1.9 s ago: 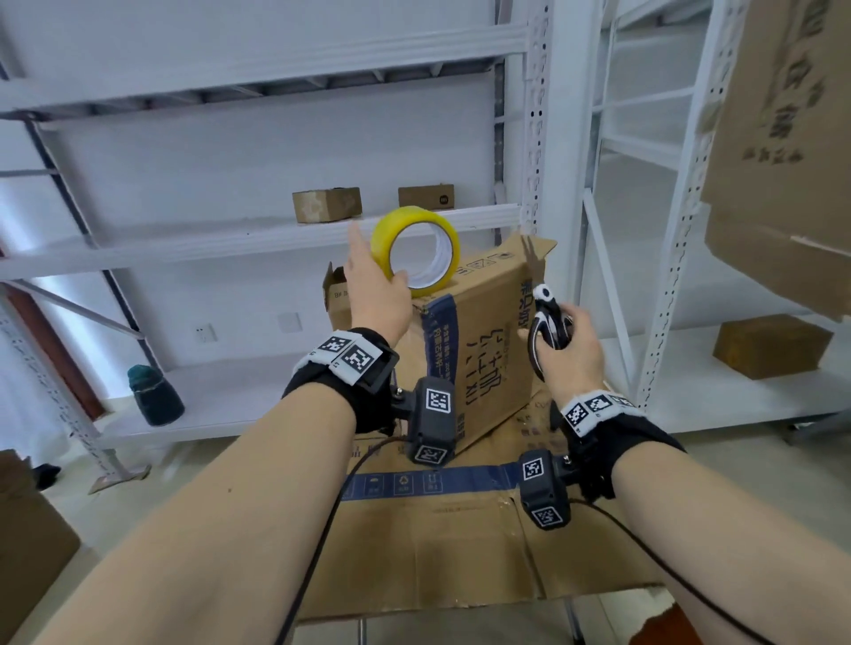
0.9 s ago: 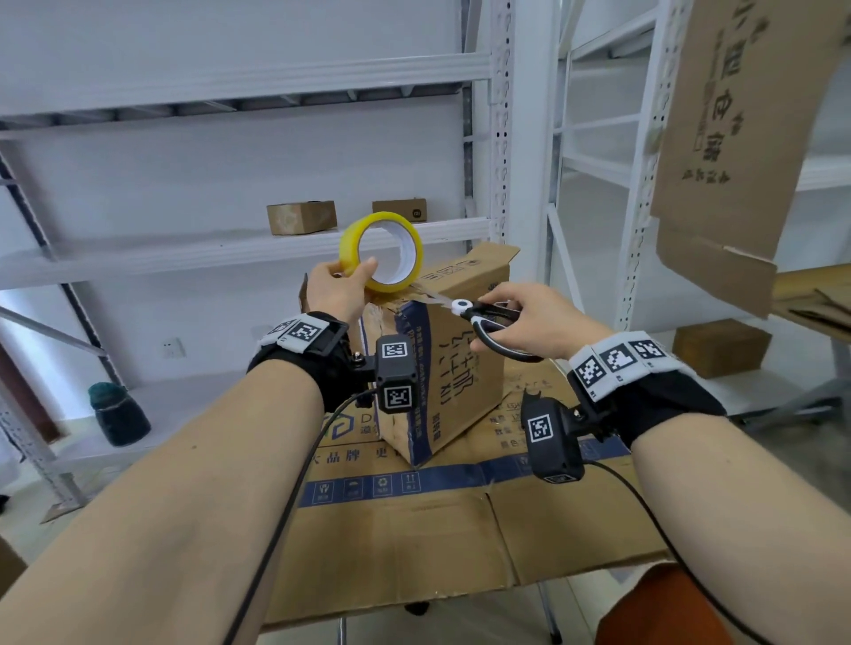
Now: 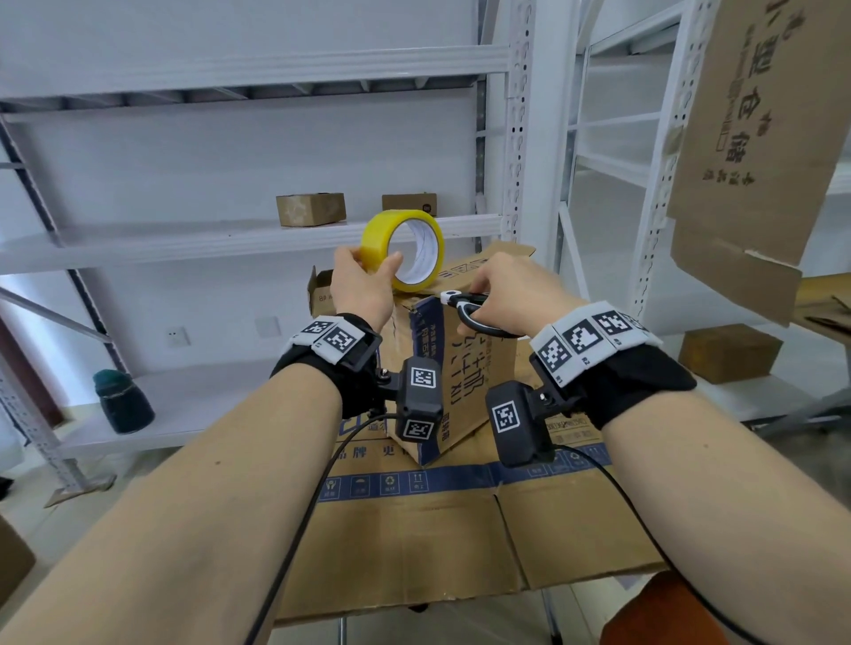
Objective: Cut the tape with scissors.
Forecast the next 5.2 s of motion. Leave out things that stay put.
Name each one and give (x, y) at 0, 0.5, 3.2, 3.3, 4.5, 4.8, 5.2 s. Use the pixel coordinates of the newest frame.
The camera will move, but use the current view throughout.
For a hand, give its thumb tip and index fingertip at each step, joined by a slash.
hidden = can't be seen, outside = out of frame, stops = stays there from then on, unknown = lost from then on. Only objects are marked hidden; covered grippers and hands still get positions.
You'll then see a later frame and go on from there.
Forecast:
yellow tape roll: (403, 250) (401, 249) (316, 277) hidden hidden (326, 443) (326, 443)
black and white scissors: (463, 305) (461, 300) (520, 464) stops
milk carton box with blue print: (459, 356) (459, 356) (461, 342) (458, 345) (456, 348) (468, 340) (470, 340)
left hand: (394, 247)/(366, 252) (390, 244)/(363, 250) (315, 290)/(333, 302) unknown
right hand: (457, 322)/(472, 310) (446, 329)/(471, 297) (415, 314)/(410, 310) (408, 316)/(409, 312) (399, 323)/(417, 323) (417, 313)/(436, 316) (495, 291)/(515, 293)

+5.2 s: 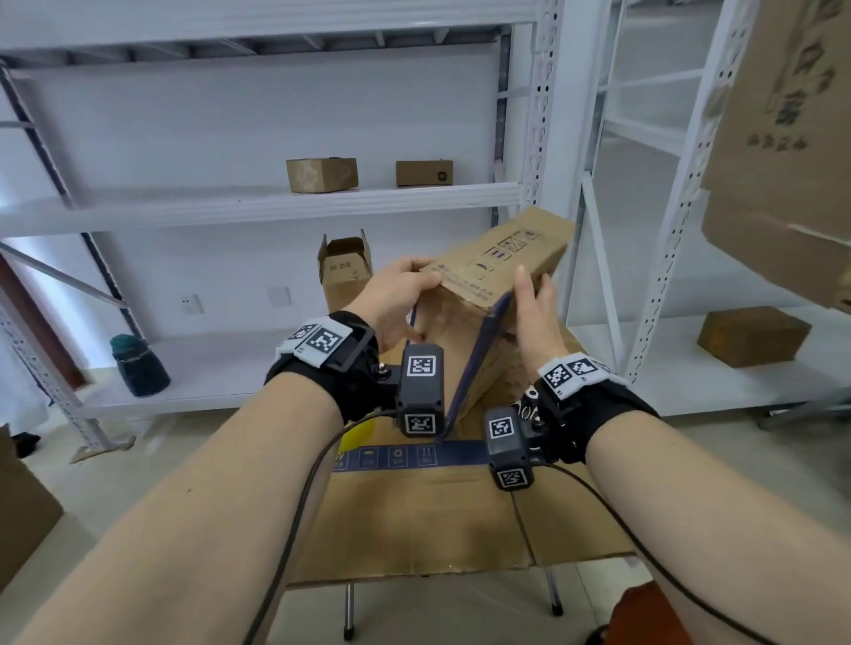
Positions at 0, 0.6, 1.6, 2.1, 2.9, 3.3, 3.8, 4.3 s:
milk carton box with blue print: (485, 313) (449, 266) (449, 307) (458, 330) (449, 348) (447, 346) (456, 338) (472, 288)
left hand: (437, 279)/(444, 269) (438, 348)/(413, 298) (425, 393)/(409, 356) (420, 426)/(418, 392) (440, 289)/(407, 278) (480, 315)/(461, 326) (420, 290)/(424, 297) (386, 296)/(372, 281)
right hand: (514, 261)/(535, 265) (467, 344)/(480, 296) (456, 392)/(478, 346) (467, 417)/(482, 379) (469, 284)/(484, 262) (446, 336)/(470, 274) (494, 312)/(498, 313) (524, 280)/(517, 274)

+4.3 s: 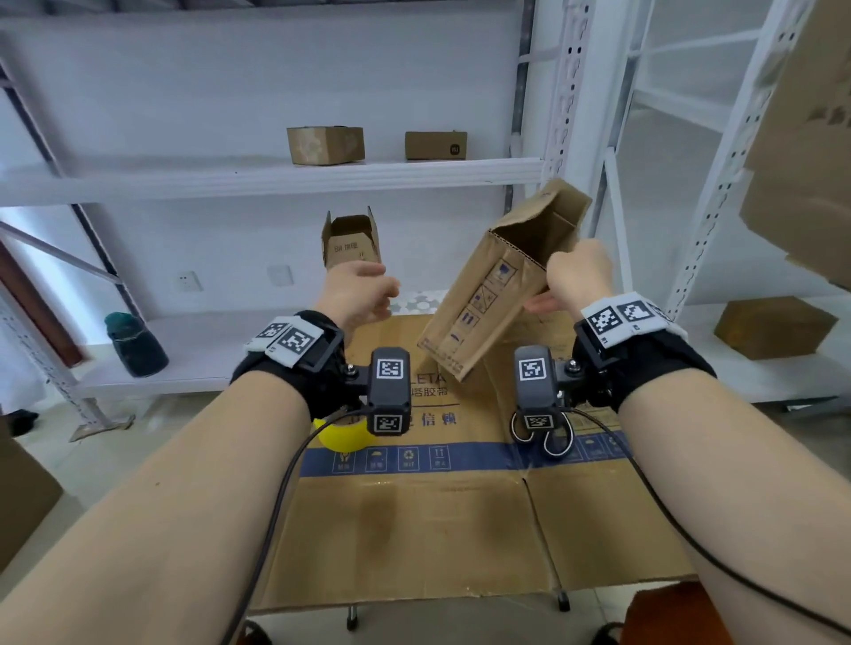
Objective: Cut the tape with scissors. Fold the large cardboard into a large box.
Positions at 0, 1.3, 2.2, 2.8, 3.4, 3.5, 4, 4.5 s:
yellow tape roll: (346, 430) (346, 430) (346, 430) (346, 430) (346, 430) (346, 430) (346, 430) (326, 409)
black and white scissors: (543, 431) (543, 431) (543, 431) (543, 431) (543, 431) (543, 431) (578, 410) (538, 425)
milk carton box with blue print: (500, 282) (475, 239) (463, 251) stops
black scissors sheath: (575, 382) (575, 382) (575, 382) (575, 382) (562, 372) (558, 369) (541, 396) (509, 386)
left hand: (399, 287)/(383, 268) (414, 249)/(404, 227) (420, 310)/(430, 309) (476, 399)/(476, 402) (497, 395)/(487, 396) (505, 396)/(496, 399) (521, 417)/(532, 408) (404, 401)/(378, 376)
right hand: (558, 272)/(549, 266) (512, 255)/(542, 246) (530, 327)/(531, 320) (568, 404)/(580, 398) (562, 374)/(576, 375) (565, 381)/(579, 379) (536, 399)/(544, 404) (505, 401)/(518, 410)

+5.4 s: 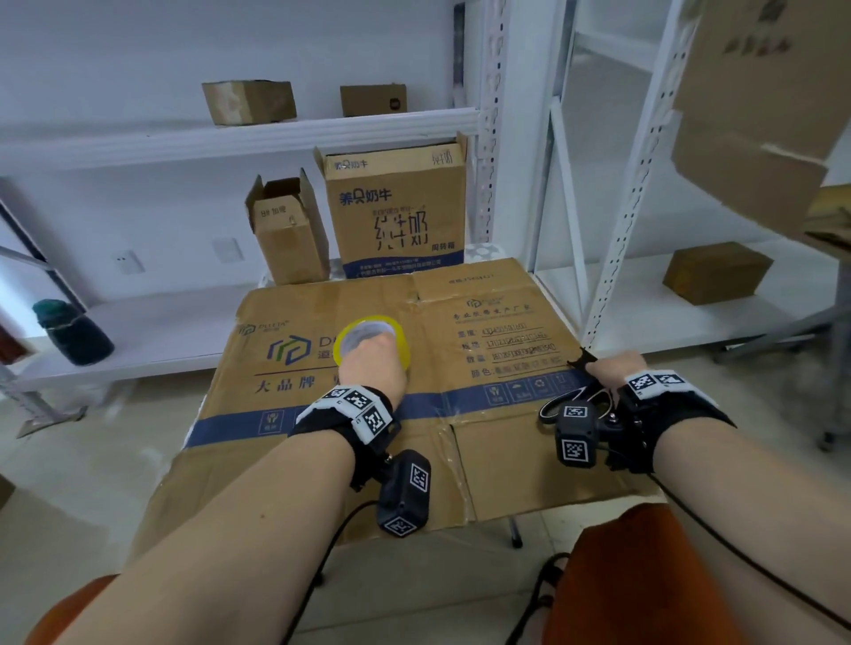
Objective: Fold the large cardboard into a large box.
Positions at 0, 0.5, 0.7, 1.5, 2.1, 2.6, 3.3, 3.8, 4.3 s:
yellow tape roll: (371, 339) (383, 356) (390, 362) (444, 405) (487, 394) (501, 374) (518, 367) (518, 367) (489, 362)
black and white scissors: (574, 402) (592, 392) (611, 391) (605, 452) (598, 441) (570, 409) (601, 417) (567, 397) hidden
large cardboard box with blue stripe: (412, 399) (411, 397) (413, 396) (355, 415) (339, 413) (343, 408) (354, 409) (354, 412) (339, 411)
black scissors sheath: (585, 362) (568, 358) (573, 352) (552, 399) (559, 379) (554, 356) (553, 371) (541, 363) hidden
left hand: (385, 360)/(387, 361) (387, 366)/(392, 372) (393, 370)/(397, 378) (420, 388)/(421, 393) (447, 391)/(451, 393) (477, 392)/(458, 383) (520, 371)/(520, 359) (493, 375)/(470, 327) (479, 371)/(423, 335)
right hand: (592, 367)/(597, 371) (571, 358)/(584, 363) (574, 354)/(589, 366) (547, 407)/(554, 398) (566, 381)/(564, 383) (573, 374)/(554, 352) (580, 388)/(578, 383) (554, 360)/(550, 362) (482, 377)/(488, 350)

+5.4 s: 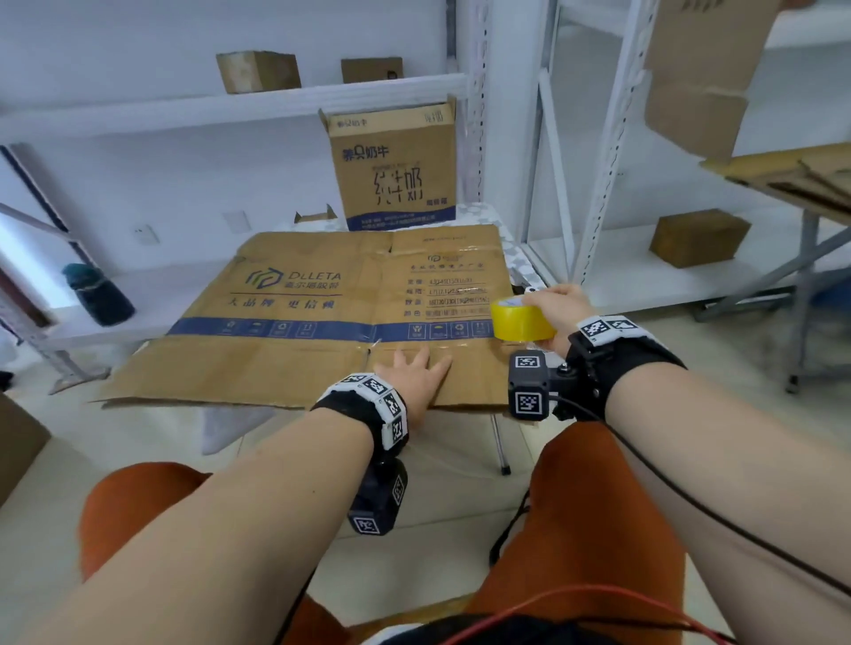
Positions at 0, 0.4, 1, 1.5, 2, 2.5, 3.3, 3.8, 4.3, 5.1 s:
yellow tape roll: (521, 319) (572, 290) (477, 302) (486, 314) stops
large cardboard box with blue stripe: (346, 322) (344, 278) (333, 250) (341, 247) (310, 186) (310, 123) (285, 96) (222, 92) (247, 114) (221, 159)
left hand: (406, 421)/(445, 354) (401, 309)/(422, 291) (384, 268)/(415, 243) (384, 264)/(414, 237) (360, 190)/(386, 107) (303, 164)/(206, 69) outside outside outside outside
right hand: (516, 298)/(536, 291) (606, 279)/(615, 269) (474, 290)/(499, 274) (493, 251)/(519, 254) (477, 189)/(492, 157) (490, 67)/(493, 71) outside outside outside outside

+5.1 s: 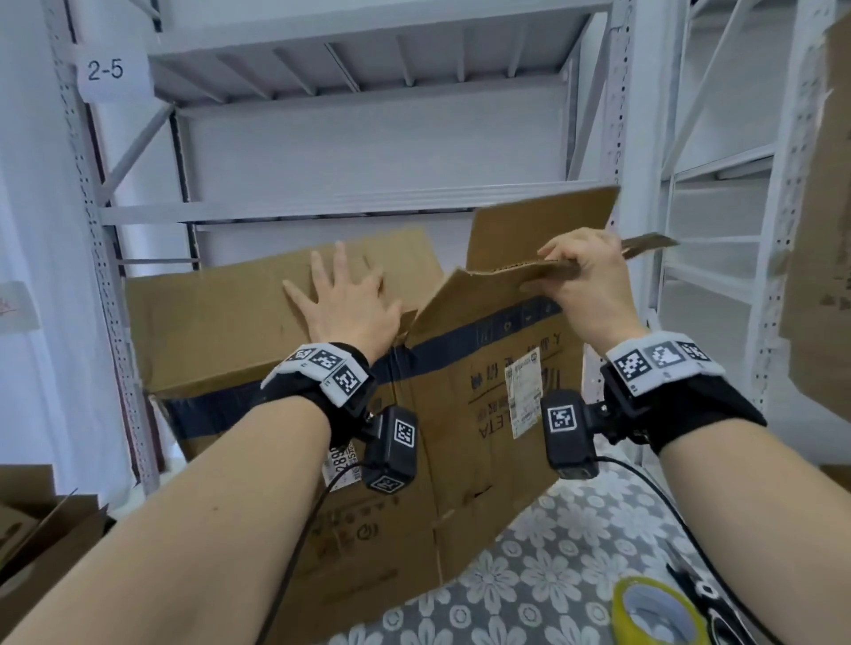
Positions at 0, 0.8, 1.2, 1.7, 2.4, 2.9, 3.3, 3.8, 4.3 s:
large cardboard box with blue stripe: (399, 412) (436, 429) (435, 446) (448, 457) (446, 462) (445, 468) (426, 466) (452, 480) (453, 476)
left hand: (399, 294)/(385, 271) (418, 259)/(415, 201) (445, 312)/(396, 247) (484, 353)/(476, 335) (408, 336)/(390, 300) (377, 315)/(298, 347) (377, 277)/(327, 294) (369, 335)/(369, 333) (364, 344)/(360, 353)
right hand: (518, 283)/(534, 269) (549, 279)/(576, 273) (606, 279)/(596, 273) (631, 279)/(612, 261) (639, 282)/(615, 273) (656, 317)/(649, 285) (605, 257)/(622, 269) (631, 256)/(631, 237) (552, 209)/(530, 199)

